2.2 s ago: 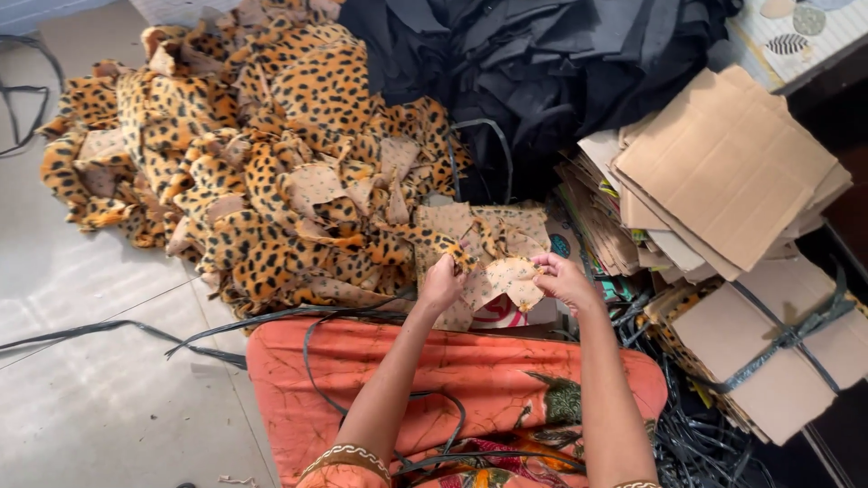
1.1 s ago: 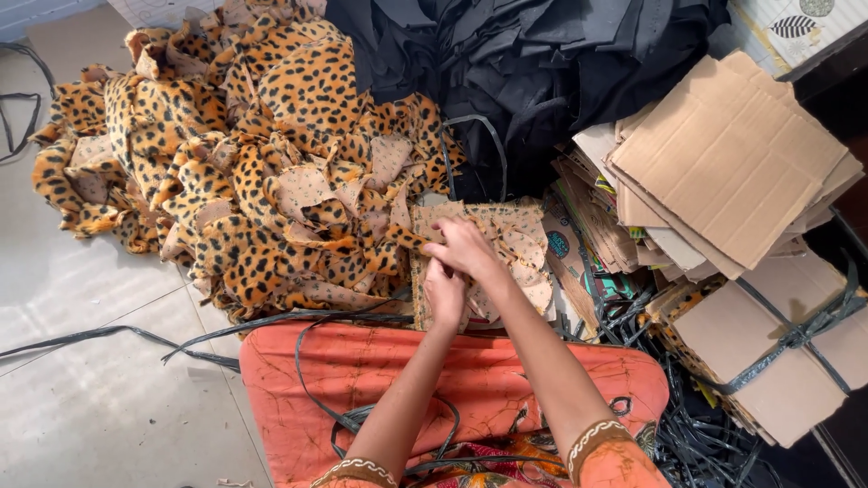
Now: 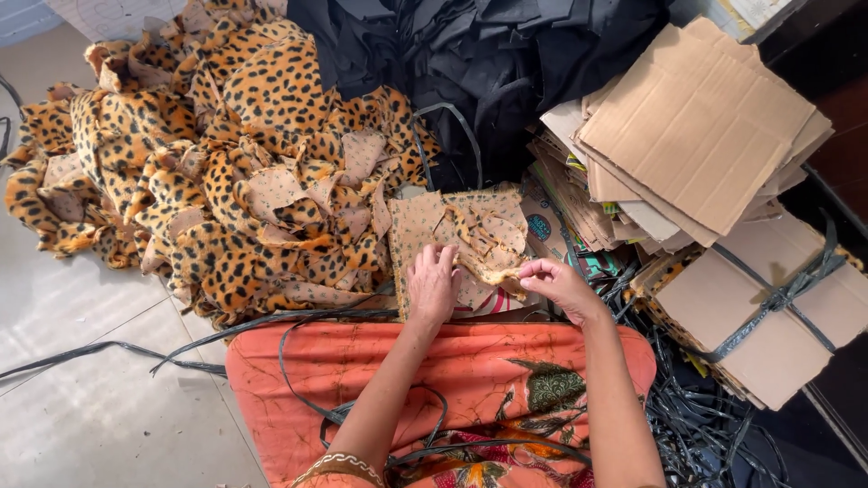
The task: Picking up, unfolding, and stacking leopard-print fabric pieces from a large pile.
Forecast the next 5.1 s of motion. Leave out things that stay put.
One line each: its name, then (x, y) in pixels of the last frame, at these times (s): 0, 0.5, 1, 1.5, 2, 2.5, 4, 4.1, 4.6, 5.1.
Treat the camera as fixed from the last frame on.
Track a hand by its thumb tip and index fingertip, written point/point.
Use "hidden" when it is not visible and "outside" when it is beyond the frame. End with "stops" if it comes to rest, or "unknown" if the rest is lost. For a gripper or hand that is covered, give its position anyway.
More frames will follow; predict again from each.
long leopard-print fabric scrap: (488, 266) (493, 261) (489, 275) (486, 231) (482, 238) (458, 235) (427, 216) (438, 220) (519, 271) (506, 267)
left hand: (457, 274)/(454, 254) (454, 273)/(450, 259) (458, 270)/(455, 259) (459, 272)/(458, 263) (476, 266)/(474, 249) (464, 260)/(461, 259) (409, 224)/(384, 190) (416, 229)/(415, 214) (470, 288)/(466, 278) (483, 298)/(473, 294)
right hand: (522, 283)/(521, 275) (530, 263)/(528, 243) (522, 284)/(516, 267) (515, 211)/(507, 197) (485, 202)/(478, 196) (453, 195)/(445, 189) (458, 194)/(444, 181) (471, 211)/(456, 185) (549, 247)/(552, 239) (514, 233)/(510, 222)

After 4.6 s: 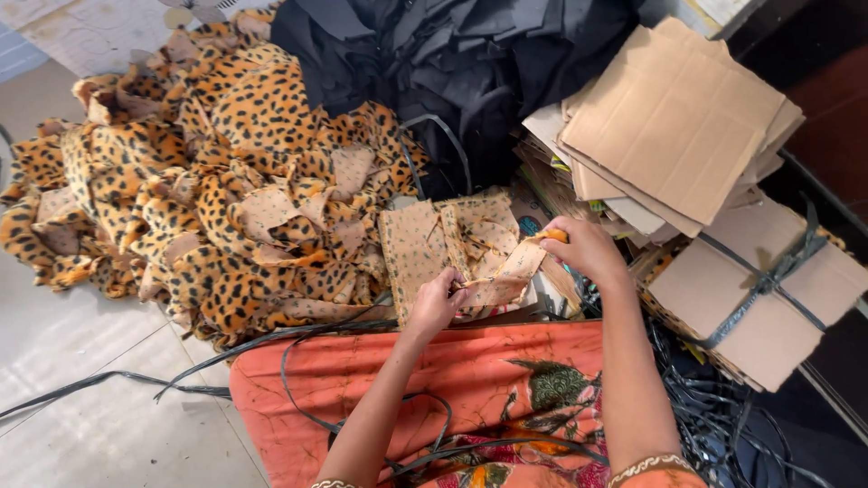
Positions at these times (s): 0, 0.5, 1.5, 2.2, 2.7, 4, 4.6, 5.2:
long leopard-print fabric scrap: (513, 274) (501, 271) (471, 253) (479, 246) (479, 246) hidden hidden hidden
tan-backed leopard-print fabric piece: (267, 210) (267, 210) (267, 210) (267, 210) (267, 210) (424, 241) (430, 256) (438, 242)
left hand: (467, 294)/(462, 284) (480, 303)/(470, 300) (475, 290)/(450, 253) (363, 224)/(352, 210) (364, 224)/(360, 213) (440, 260)/(422, 239) (425, 259)/(407, 238) (408, 256)/(400, 252)
right hand: (541, 248)/(543, 241) (506, 236)/(501, 226) (478, 218)/(477, 209) (388, 184)/(383, 181) (364, 174)/(355, 165) (434, 234)/(434, 212) (429, 216)/(433, 198) (472, 232)/(465, 228)

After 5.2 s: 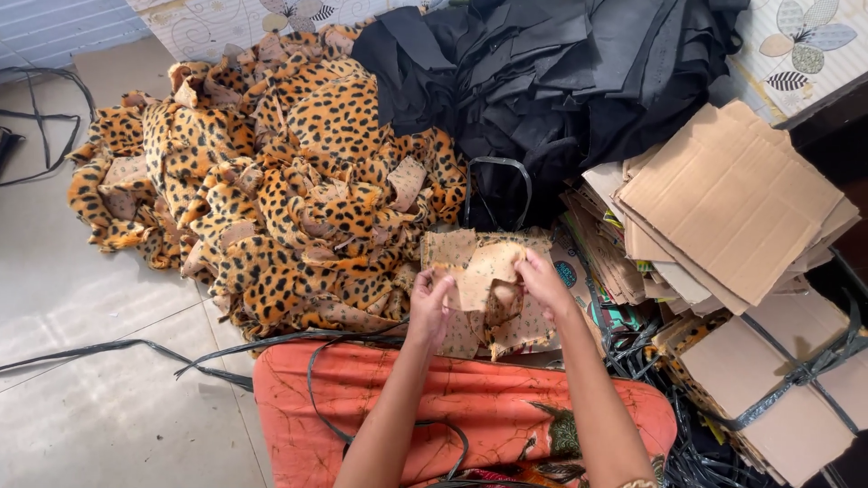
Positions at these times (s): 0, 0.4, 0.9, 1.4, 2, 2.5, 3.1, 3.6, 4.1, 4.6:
tan-backed leopard-print fabric piece: (486, 271) (457, 281) (451, 278) (445, 284) (445, 284) hidden hidden hidden hidden hidden
rounded leopard-print fabric scrap: hidden hidden hidden (392, 249) (383, 257) (517, 288) (518, 291) (509, 288) (522, 288) (522, 288)
left hand: (450, 279)/(441, 273) (455, 321)/(443, 316) (463, 316)/(452, 322) (406, 268)/(401, 270) (361, 246)/(375, 238) (499, 285)/(508, 245) (496, 276)/(497, 256) (494, 300)/(491, 266) (453, 275)/(449, 263) (390, 294)/(392, 291)
right hand: (517, 267)/(509, 261) (460, 243)/(455, 239) (462, 257)/(462, 251) (385, 229)/(386, 219) (397, 291)/(381, 291) (523, 332)/(511, 328) (524, 294)/(519, 270) (492, 288)/(496, 259) (471, 253)/(467, 243) (411, 280)/(413, 275)

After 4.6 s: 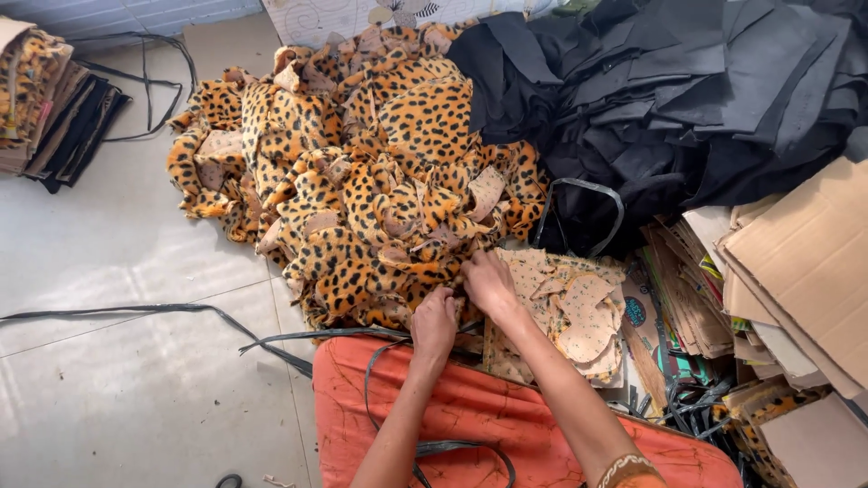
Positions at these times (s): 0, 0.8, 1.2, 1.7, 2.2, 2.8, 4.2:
small leopard-print fabric scrap: hidden hidden (433, 265) (407, 283) (511, 299) (558, 304) (553, 307)
left hand: (448, 299)/(450, 295) (449, 300)/(447, 296) (441, 287)/(443, 289) (415, 277)/(416, 267) (511, 287)/(520, 286) (549, 282)/(550, 271) (559, 322)/(561, 287)
right hand: (468, 286)/(470, 282) (468, 262)/(474, 257) (454, 242)/(452, 229) (420, 306)/(413, 305) (520, 295)/(521, 286) (566, 323)/(571, 325) (556, 331)/(555, 325)

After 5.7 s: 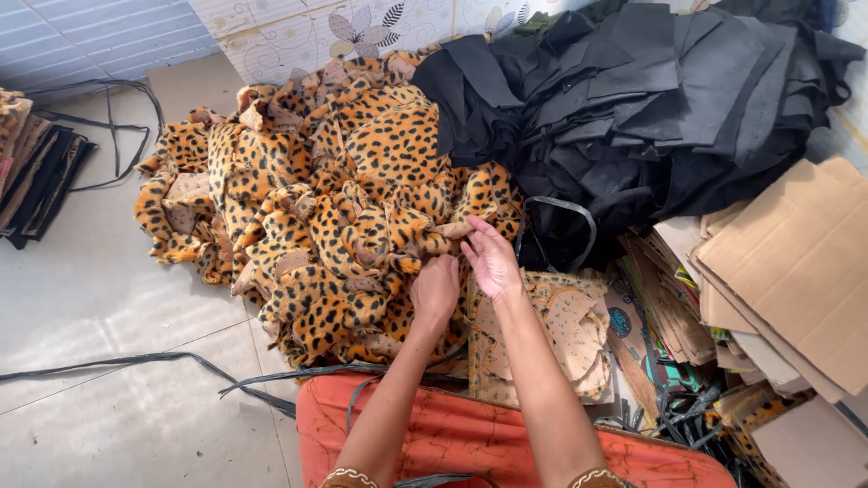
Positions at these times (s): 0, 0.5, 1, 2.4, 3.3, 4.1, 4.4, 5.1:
squarish leopard-print fabric piece: (452, 233) (516, 260) (577, 285) (510, 299) (508, 301) stops
large leopard-print fabric piece: hidden hidden hidden hidden hidden (402, 243) (393, 245) (505, 294)
left hand: (455, 260)/(454, 268) (475, 252)/(473, 243) (573, 365)/(570, 315) (481, 308)/(475, 270) (545, 342)/(529, 302) (392, 274)/(419, 261) (380, 270)/(413, 256) (483, 299)/(478, 284)
right hand: (474, 236)/(471, 217) (538, 272)/(548, 267) (601, 290)/(601, 277) (540, 307)/(546, 284) (547, 328)/(571, 296) (399, 251)/(421, 213) (410, 249)/(413, 242) (530, 317)/(565, 285)

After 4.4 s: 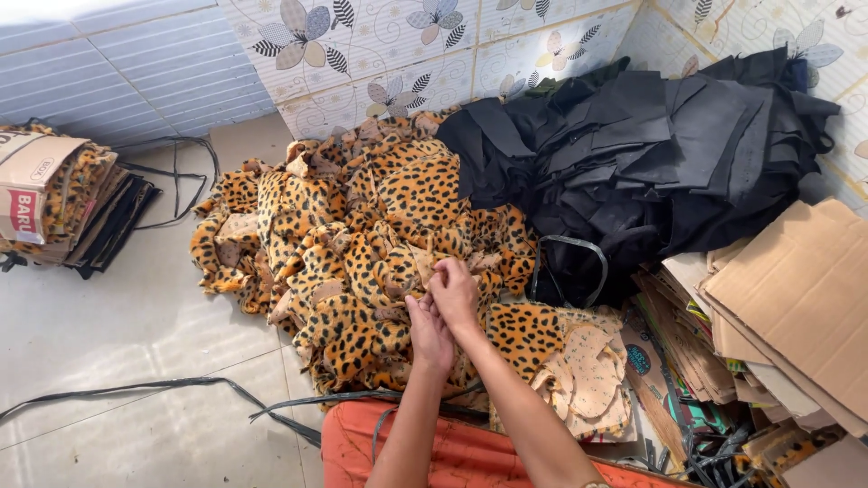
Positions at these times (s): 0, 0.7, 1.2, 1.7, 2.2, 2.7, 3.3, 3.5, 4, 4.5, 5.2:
large leopard-print fabric piece: (418, 271) (519, 316) (553, 324) (596, 362) (589, 382) (585, 354) (586, 351) (586, 349) (585, 356) (592, 348) (587, 343)
left hand: (406, 292)/(436, 283) (499, 320)/(495, 308) (542, 342)/(560, 327) (565, 359)/(567, 341) (555, 391)/(549, 355) (565, 380)/(553, 357) (565, 365)/(555, 365) (552, 350)/(546, 351) (569, 390)/(553, 389) (574, 362)/(556, 329) (525, 335)/(510, 316)
right hand: (433, 276)/(435, 270) (544, 336)/(576, 309) (531, 354)/(546, 327) (633, 364)/(622, 334) (620, 386)/(615, 344) (606, 334)/(602, 312) (616, 347)/(615, 328) (622, 353)/(619, 334) (616, 342)/(616, 327) (566, 356)/(577, 323) (551, 329)/(548, 314)

